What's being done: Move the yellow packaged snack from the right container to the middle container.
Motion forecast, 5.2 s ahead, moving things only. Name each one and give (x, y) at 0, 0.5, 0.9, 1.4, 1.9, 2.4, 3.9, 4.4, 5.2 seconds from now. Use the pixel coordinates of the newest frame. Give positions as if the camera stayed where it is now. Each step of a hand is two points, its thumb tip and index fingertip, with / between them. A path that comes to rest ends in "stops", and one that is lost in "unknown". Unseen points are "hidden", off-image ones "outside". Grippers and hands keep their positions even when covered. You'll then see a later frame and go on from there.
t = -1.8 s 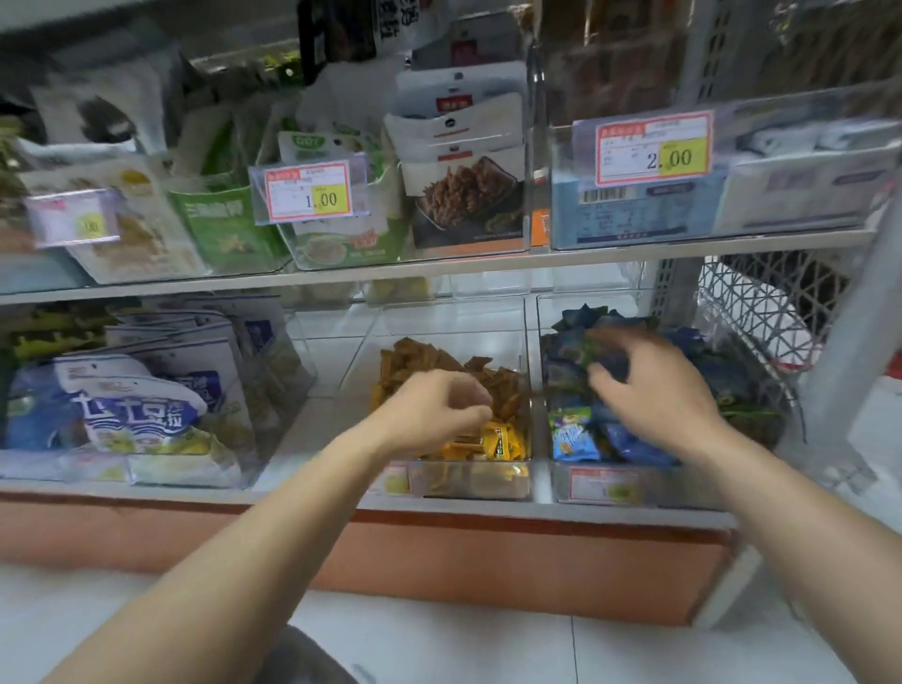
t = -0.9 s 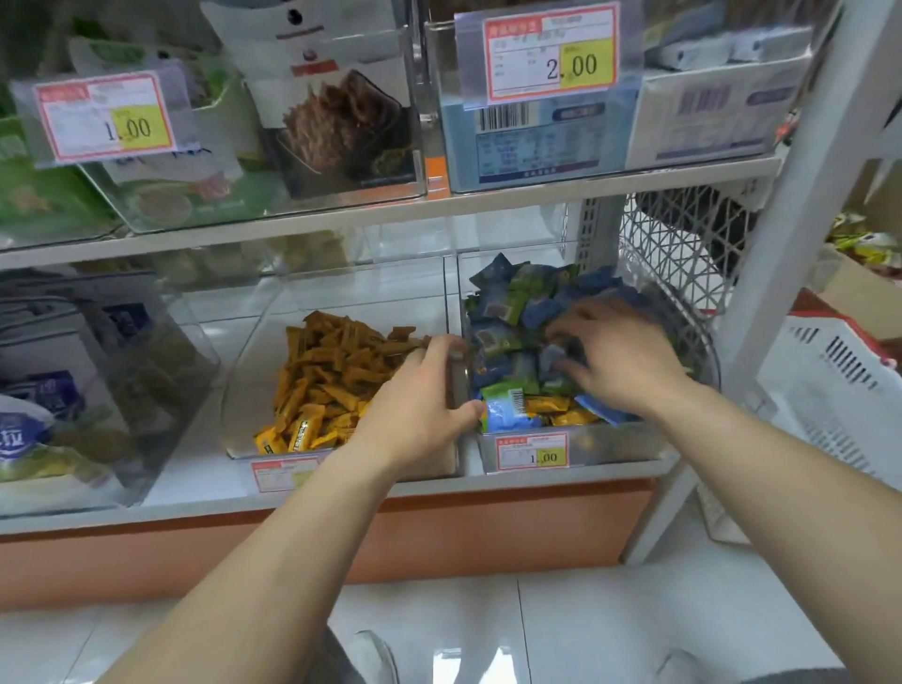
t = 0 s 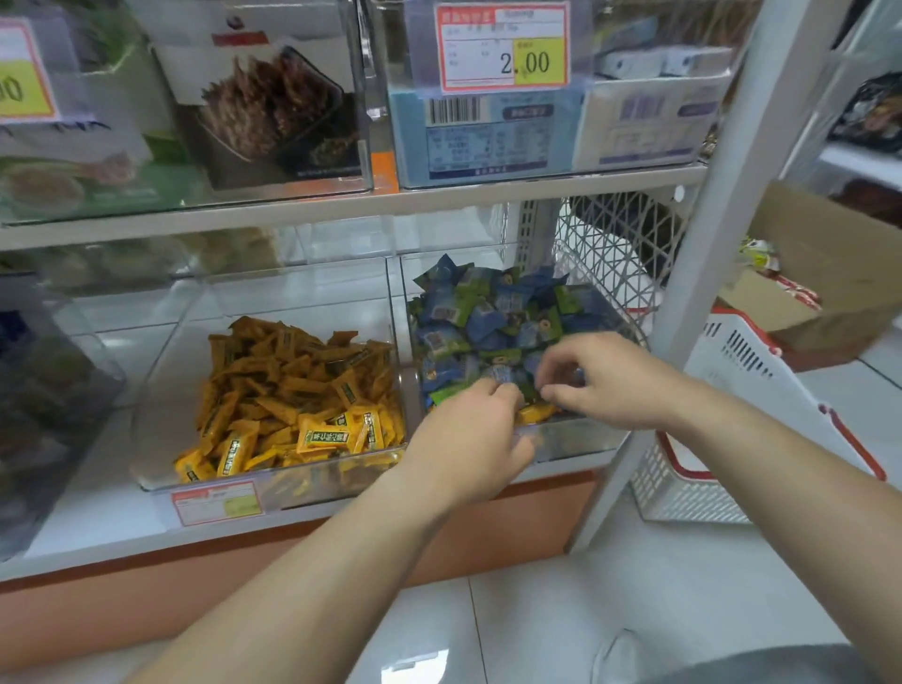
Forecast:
yellow snack packet: (537, 413) (574, 408) (596, 418) (570, 414) (493, 375) (421, 368) hidden hidden hidden
yellow snack packet: hidden hidden hidden hidden hidden hidden (526, 408) (530, 397) (533, 376)
left hand: (534, 429)/(518, 394) (547, 420)/(531, 390) (557, 436)/(555, 405) (531, 428)/(524, 411) (479, 358)/(468, 343) (449, 360)/(436, 345) (393, 357)/(377, 327) (505, 392)/(510, 381) (516, 359)/(521, 349)
right hand: (541, 391)/(535, 391) (547, 389)/(531, 392) (562, 390)/(550, 378) (565, 396)/(569, 399) (517, 399)/(495, 390) (491, 405)/(469, 405) (544, 398)/(536, 381) (553, 393)/(525, 366) (530, 385)/(538, 347)

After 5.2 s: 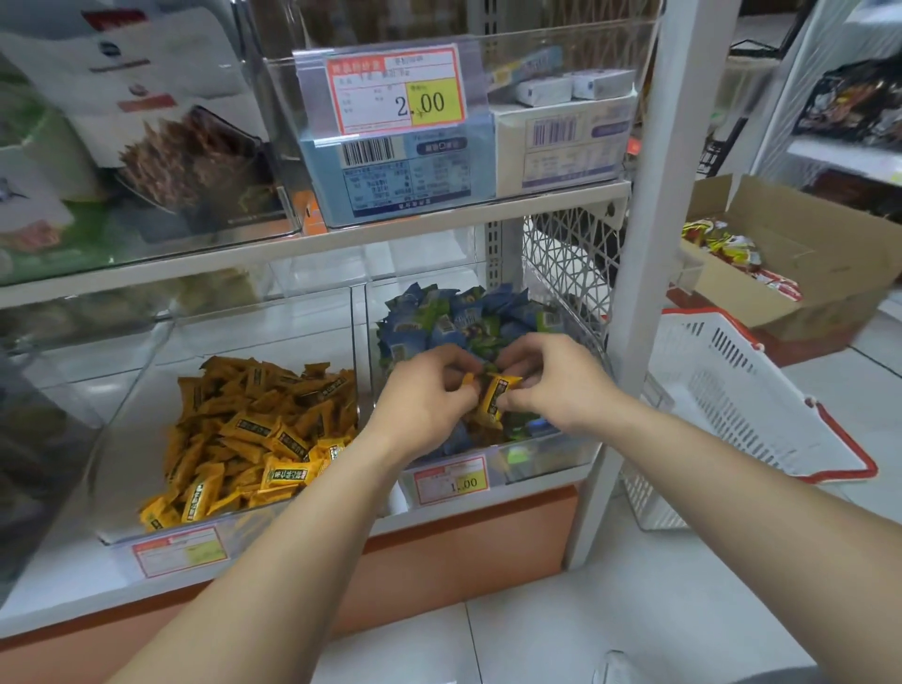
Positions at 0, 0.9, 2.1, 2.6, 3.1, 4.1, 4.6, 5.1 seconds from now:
yellow snack packet: hidden hidden hidden (399, 451) (399, 451) (407, 410) (336, 369) hidden
left hand: (476, 381)/(480, 371) (298, 411)/(288, 373) (462, 405)/(458, 374) (307, 404)/(293, 373) (382, 420)/(355, 360) (369, 401)/(349, 345) (361, 375)/(348, 334) (385, 410)/(359, 365)
right hand: (494, 406)/(497, 367) (466, 461)/(476, 454) (457, 386)/(457, 374) (413, 442)/(398, 438) (423, 414)/(416, 420) (427, 406)/(403, 404) (401, 337)/(399, 336) (386, 405)/(375, 366)

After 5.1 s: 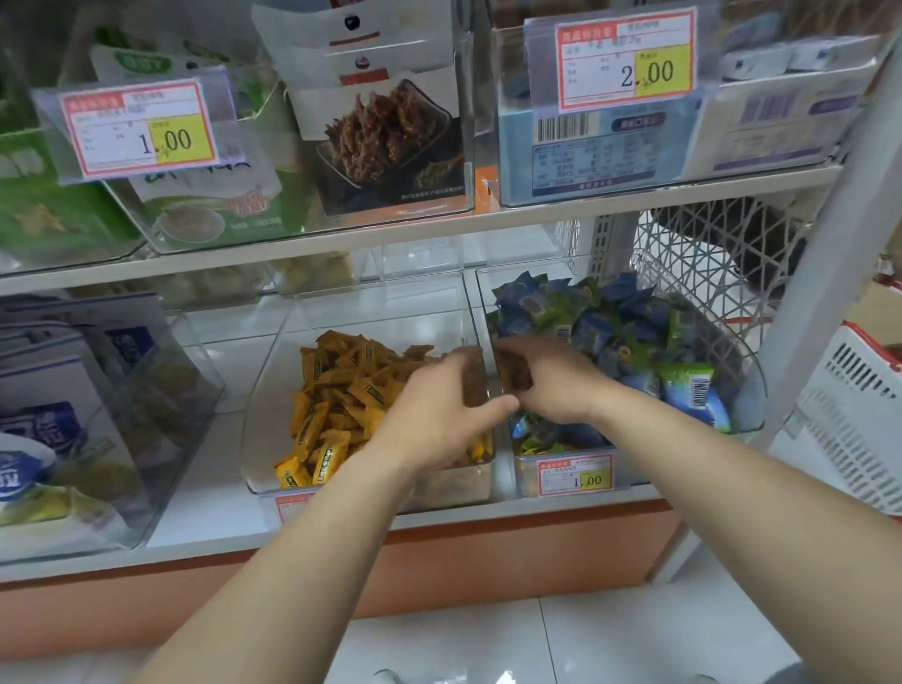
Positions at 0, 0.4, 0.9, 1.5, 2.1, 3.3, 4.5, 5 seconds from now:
yellow snack packet: hidden (524, 346) (461, 363) (464, 366) (457, 360) (555, 327) hidden hidden
small bunch of yellow snack packets: hidden hidden (522, 375) (518, 373) (546, 346) (598, 331) hidden hidden
left hand: (516, 396)/(483, 348) (523, 358)/(500, 307) (463, 364)/(454, 356) (463, 366)/(455, 355) (459, 358)/(454, 350) (552, 318)/(545, 307) (503, 366)/(493, 333) (515, 389)/(487, 346)
right hand: (502, 391)/(489, 351) (514, 344)/(523, 325) (529, 376)/(523, 354) (497, 406)/(508, 362) (525, 350)/(530, 335) (569, 296)/(560, 318) (578, 312)/(568, 307) (507, 400)/(501, 389)

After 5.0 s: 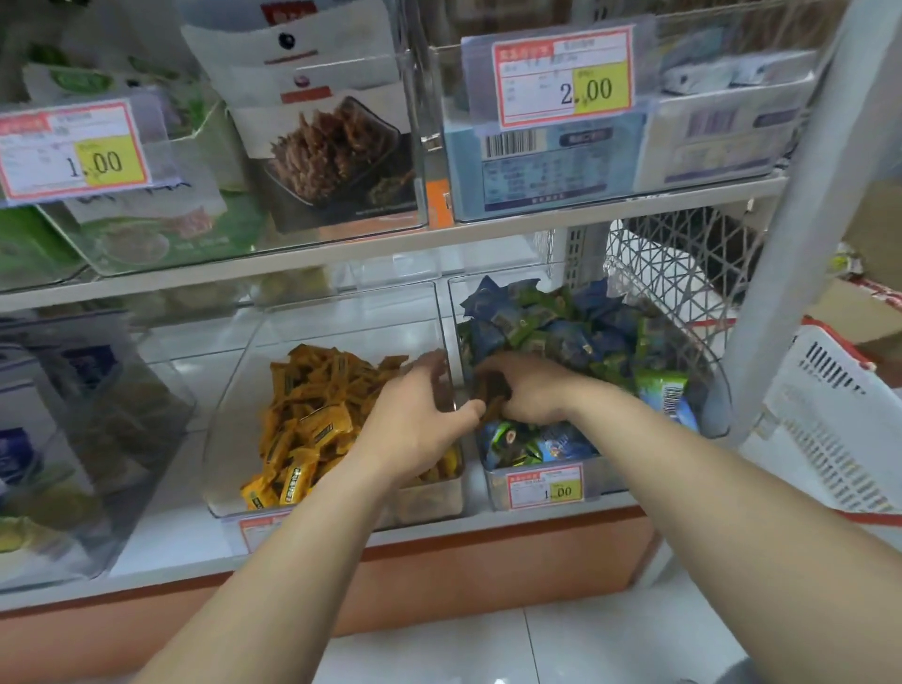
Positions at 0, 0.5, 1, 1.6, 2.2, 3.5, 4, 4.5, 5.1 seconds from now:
yellow snack packet: (492, 402) (489, 400) (494, 407) (413, 349) hidden hidden hidden hidden hidden
left hand: (483, 401)/(455, 358) (482, 402)/(452, 354) (481, 403)/(443, 350) (428, 362)/(413, 331) (488, 411)/(448, 358) (486, 413)/(445, 354) stops
right hand: (478, 412)/(472, 400) (477, 419)/(475, 400) (488, 413)/(481, 394) (501, 349)/(495, 346) (494, 466)/(483, 416) (542, 337)/(549, 300) (487, 439)/(500, 440) (493, 481)/(493, 444) (496, 477)/(501, 460)

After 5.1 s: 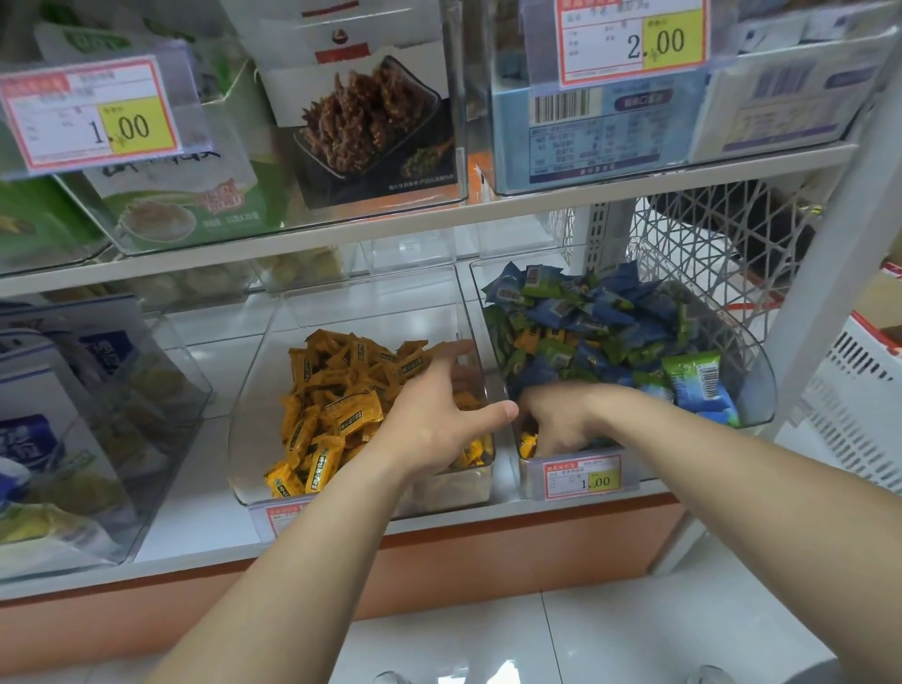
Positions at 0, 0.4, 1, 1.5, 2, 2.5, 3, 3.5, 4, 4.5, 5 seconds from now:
yellow snack packet: hidden (529, 359) (551, 316) (579, 280) (573, 280) (571, 289) (491, 290) hidden hidden hidden hidden
pair of yellow snack packets: hidden hidden (540, 344) (584, 341) (583, 331) (490, 301) (472, 305) hidden hidden hidden hidden
left hand: (516, 403)/(471, 337) (518, 400)/(481, 311) (574, 384)/(523, 309) (567, 365)/(560, 306) (587, 339)/(573, 304) (498, 302)/(496, 303) (498, 299)/(498, 282) (441, 362)/(411, 319) (522, 413)/(470, 339) stops
right hand: (524, 465)/(527, 447) (516, 394)/(516, 387) (548, 340)/(552, 342) (583, 303)/(586, 302) (582, 292)/(575, 295) (580, 283)/(566, 293) (504, 307)/(496, 316) (515, 388)/(509, 389) (564, 360)/(552, 342) (522, 370)/(507, 350) (524, 362)/(523, 325)

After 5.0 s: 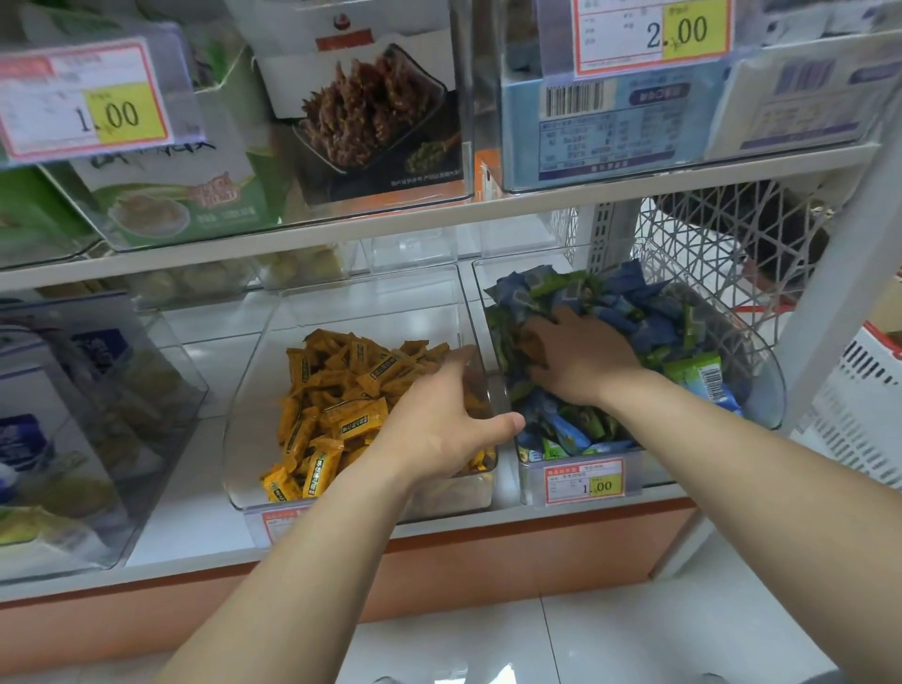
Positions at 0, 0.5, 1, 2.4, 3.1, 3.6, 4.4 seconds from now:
yellow snack packet: (531, 347) (562, 345) (576, 345) hidden hidden hidden hidden
yellow snack packet: hidden hidden hidden hidden (518, 315) (556, 326) hidden
left hand: (524, 417)/(472, 339) (523, 394)/(483, 350) (586, 346)/(580, 311) (527, 383)/(497, 349) (530, 383)/(489, 330) (577, 340)/(567, 305) (524, 342)/(510, 306)
right hand: (527, 364)/(527, 327) (573, 329)/(567, 312) (571, 318)/(580, 290) (521, 353)/(528, 340) (514, 336)/(527, 298) (561, 332)/(557, 320) (595, 361)/(592, 336)

